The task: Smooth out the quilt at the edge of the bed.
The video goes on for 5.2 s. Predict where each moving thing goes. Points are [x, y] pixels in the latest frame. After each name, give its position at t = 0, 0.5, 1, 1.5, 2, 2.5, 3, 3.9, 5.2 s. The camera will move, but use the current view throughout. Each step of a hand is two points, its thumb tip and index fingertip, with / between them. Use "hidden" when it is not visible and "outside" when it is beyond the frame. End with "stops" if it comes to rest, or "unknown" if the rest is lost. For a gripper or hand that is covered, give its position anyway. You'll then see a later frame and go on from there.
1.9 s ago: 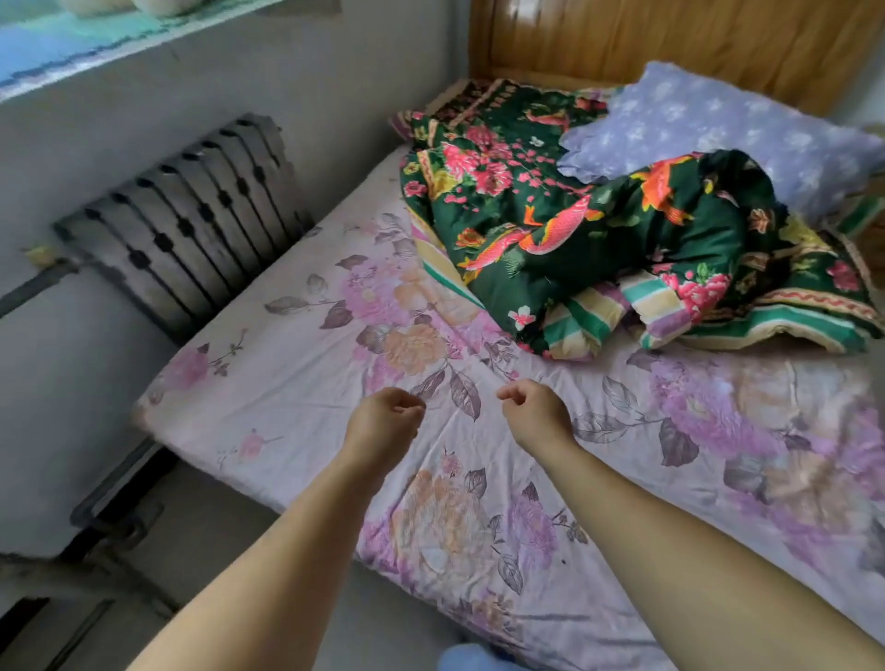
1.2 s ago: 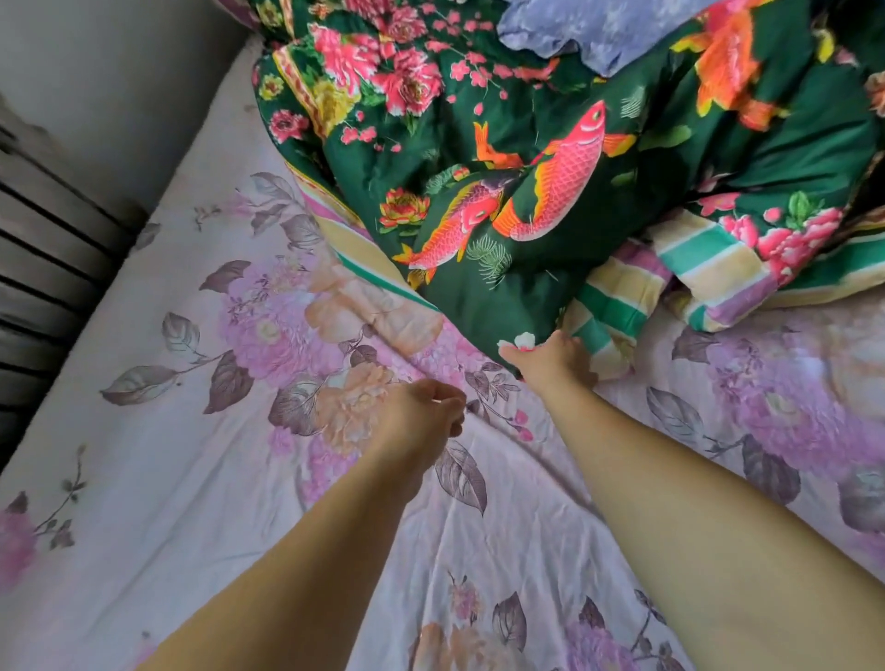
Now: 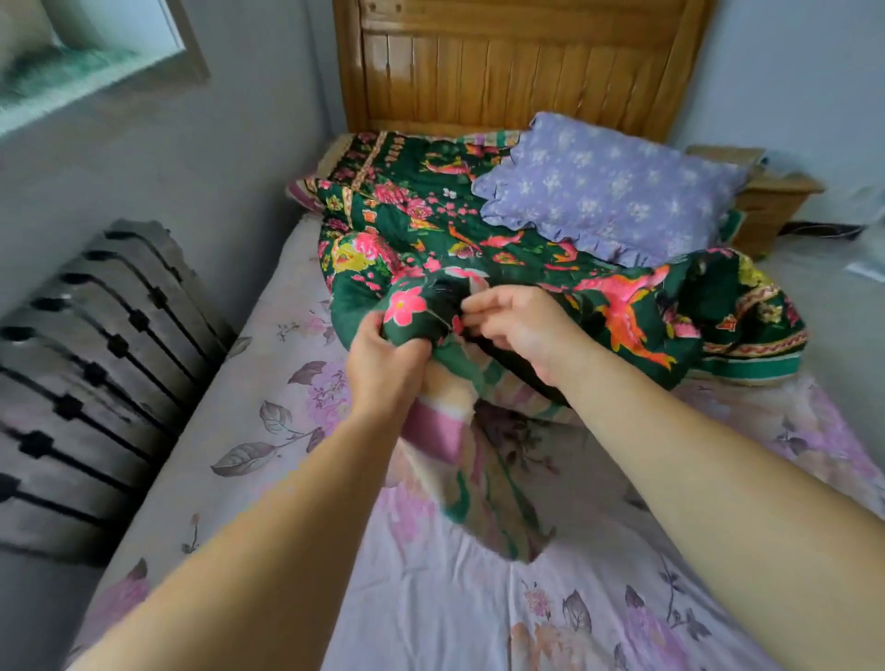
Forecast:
green floral koi quilt: [532, 284] [487, 292] [532, 302] [510, 320] [294, 452] [332, 433] [373, 412] [321, 433] [251, 387]
left hand: [424, 346]/[411, 327] [420, 387]/[407, 352] [473, 424]/[407, 376] [208, 369]/[219, 347] outside [188, 518]/[183, 493] [160, 501]/[165, 540] [89, 531]/[78, 471] outside
right hand: [481, 334]/[458, 314] [449, 378]/[446, 340] [496, 349]/[506, 331] [384, 368]/[396, 356] [159, 600]/[158, 588] [183, 556]/[193, 503] [291, 496]/[298, 485] [106, 452]/[192, 465] outside/[54, 517]

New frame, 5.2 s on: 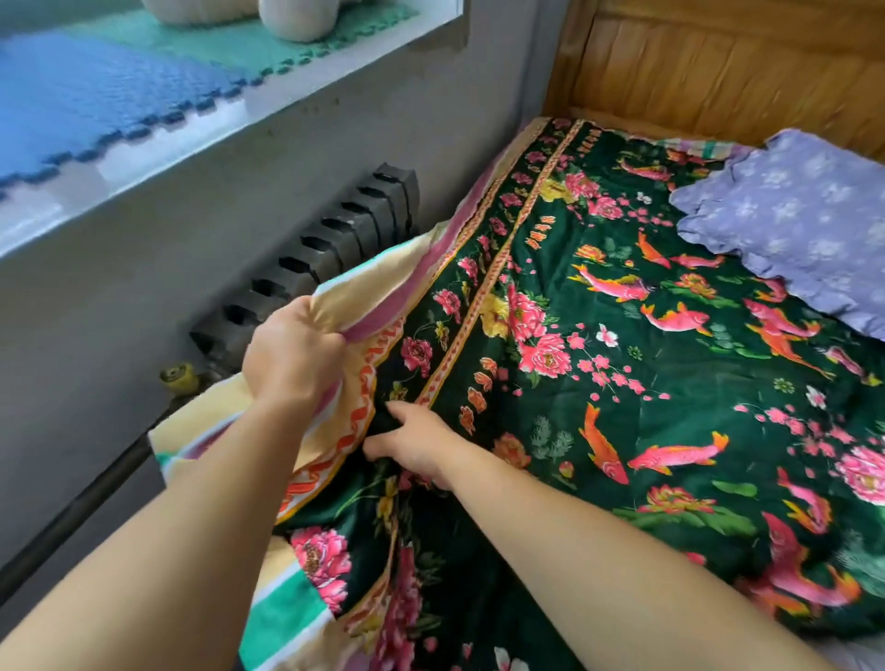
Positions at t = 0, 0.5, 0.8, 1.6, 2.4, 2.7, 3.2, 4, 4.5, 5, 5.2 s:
green floral koi quilt: [671, 360] [576, 361] [674, 366] [674, 366] [624, 424] [623, 422] [676, 378] [661, 375] [639, 377] [655, 377] [662, 376]
left hand: [329, 333]/[329, 313] [248, 402]/[234, 346] [285, 422]/[277, 394] [557, 531]/[563, 520] [606, 653]/[614, 551] [617, 605]/[627, 557] outside/[758, 668] [737, 670]/[707, 635] [750, 616]/[755, 539] [777, 587]/[752, 559] [875, 618]/[850, 602]
right hand: [354, 450]/[372, 406] [286, 462]/[306, 459] [356, 476]/[365, 480] [661, 612]/[662, 623] [713, 626]/[680, 572] [715, 619]/[691, 595] outside/[838, 653] outside/[877, 621] [790, 495]/[772, 482] [811, 633]/[825, 558] [841, 655]/[874, 570]

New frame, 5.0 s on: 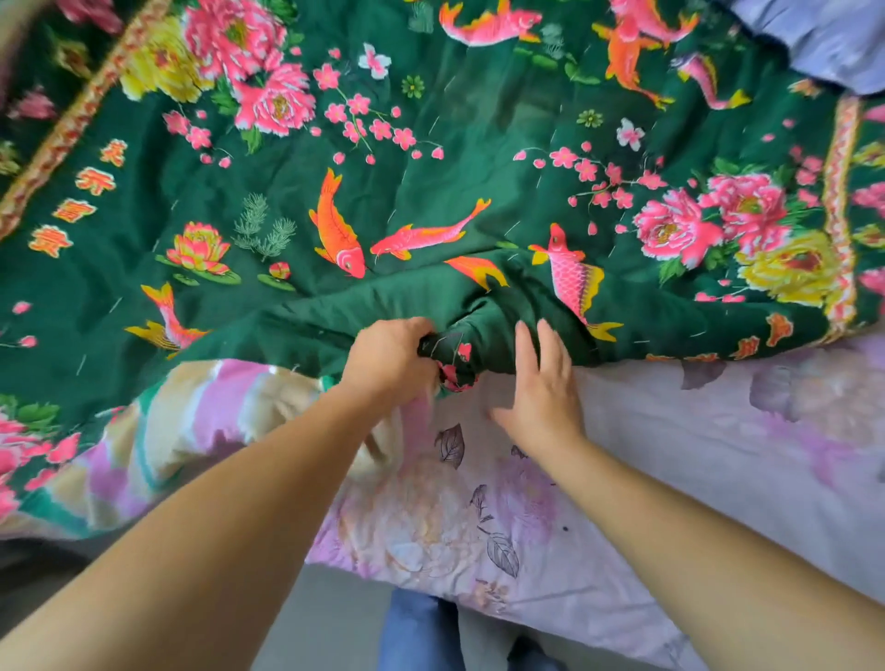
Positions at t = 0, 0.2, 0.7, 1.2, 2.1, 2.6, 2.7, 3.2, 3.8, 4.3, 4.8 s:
green floral koi quilt: [470, 131] [483, 141] [653, 317] [688, 390] [626, 296] [606, 242] [591, 246] [561, 264] [681, 220] outside outside
left hand: [434, 360]/[433, 333] [487, 381]/[476, 367] outside outside [766, 567]/[702, 496] [561, 334]/[551, 284] [560, 319]/[548, 296] [613, 384]/[604, 344] [856, 426]/[855, 439] outside outside
right hand: [487, 403]/[525, 320] [490, 422]/[555, 325] [721, 553]/[654, 499] outside/[719, 602] [747, 457]/[752, 456] [692, 297]/[669, 245] [676, 326]/[637, 268] [646, 355]/[601, 301] [815, 390]/[819, 322] outside outside

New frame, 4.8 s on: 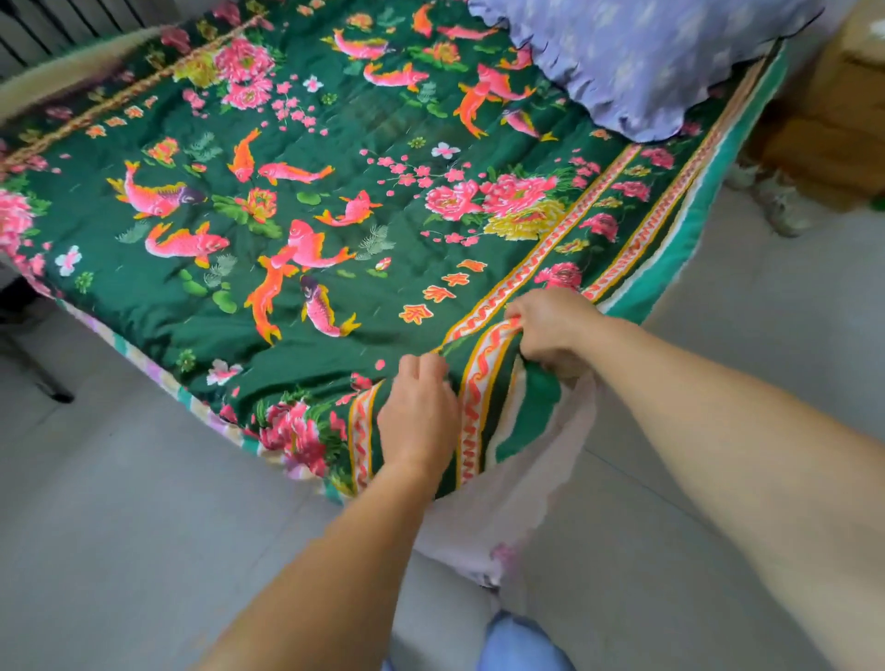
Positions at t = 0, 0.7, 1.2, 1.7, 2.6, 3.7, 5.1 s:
green floral koi quilt: [359, 138] [388, 138] [403, 159] [360, 158] [360, 158] [519, 145] [318, 164]
left hand: [447, 379]/[436, 366] [438, 349]/[427, 315] [489, 493]/[477, 491] [487, 578]/[480, 549] [639, 377]/[629, 357] [697, 269]/[658, 246] [747, 162]/[733, 164]
right hand: [536, 341]/[515, 337] [518, 365]/[472, 282] [525, 438]/[505, 442] [594, 554]/[557, 525] [730, 379]/[695, 373] [711, 251]/[671, 234] [791, 146]/[760, 157]

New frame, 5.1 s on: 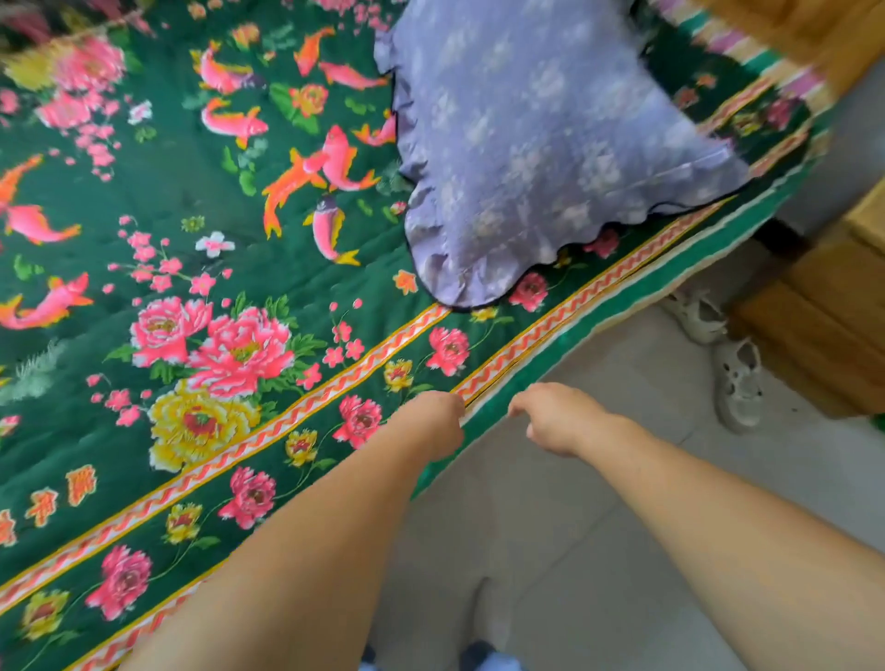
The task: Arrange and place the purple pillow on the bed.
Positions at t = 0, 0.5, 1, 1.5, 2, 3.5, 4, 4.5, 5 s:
green floral koi quilt: [166, 208] [166, 208] [166, 208] [166, 208] [166, 208] [166, 208] [166, 208] [166, 208] [541, 38]
purple ruffled pillow: [532, 131] [532, 131] [532, 131] [532, 131] [532, 131] outside outside hidden hidden
purple ruffled pillow: hidden [629, 25] [629, 25] [629, 25] [629, 25] outside [386, 63] [386, 63] hidden
left hand: [447, 426]/[457, 408] [539, 207]/[532, 196] [579, 27]/[566, 16] [588, 13]/[557, 7] outside outside outside [579, 37]/[567, 37] [626, 94]/[595, 68]
right hand: [534, 418]/[508, 407] [620, 205]/[583, 202] [645, 41]/[613, 50] [639, 22]/[613, 33] [661, 22]/[640, 34] outside outside [613, 38]/[596, 40] [633, 55]/[620, 37]

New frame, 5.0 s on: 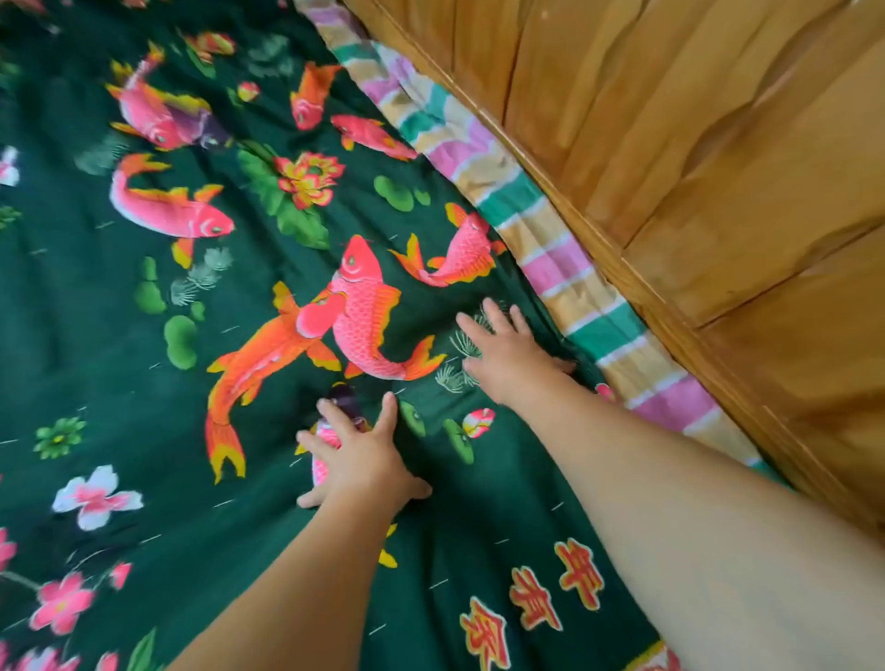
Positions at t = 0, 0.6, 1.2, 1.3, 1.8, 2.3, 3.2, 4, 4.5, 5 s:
green floral koi quilt: [235, 346] [270, 368] [275, 373] [278, 377] [261, 385] [191, 370] [217, 249] [131, 202] [131, 113] [84, 71]
left hand: [435, 486]/[390, 387] [430, 488]/[389, 385] [432, 485]/[390, 386] [432, 485]/[390, 386] [434, 485]/[388, 387] [429, 487]/[385, 389] [398, 263]/[325, 195] [236, 131]/[214, 112] [246, 107]/[226, 102] [251, 128]/[227, 104]
right hand: [476, 365]/[458, 310] [594, 323]/[625, 312] [630, 319]/[637, 296] [560, 344]/[588, 322] [529, 307]/[579, 277] [460, 262]/[465, 239] [408, 170]/[423, 162] [298, 110]/[336, 78] [278, 60]/[291, 27] [192, 12]/outside

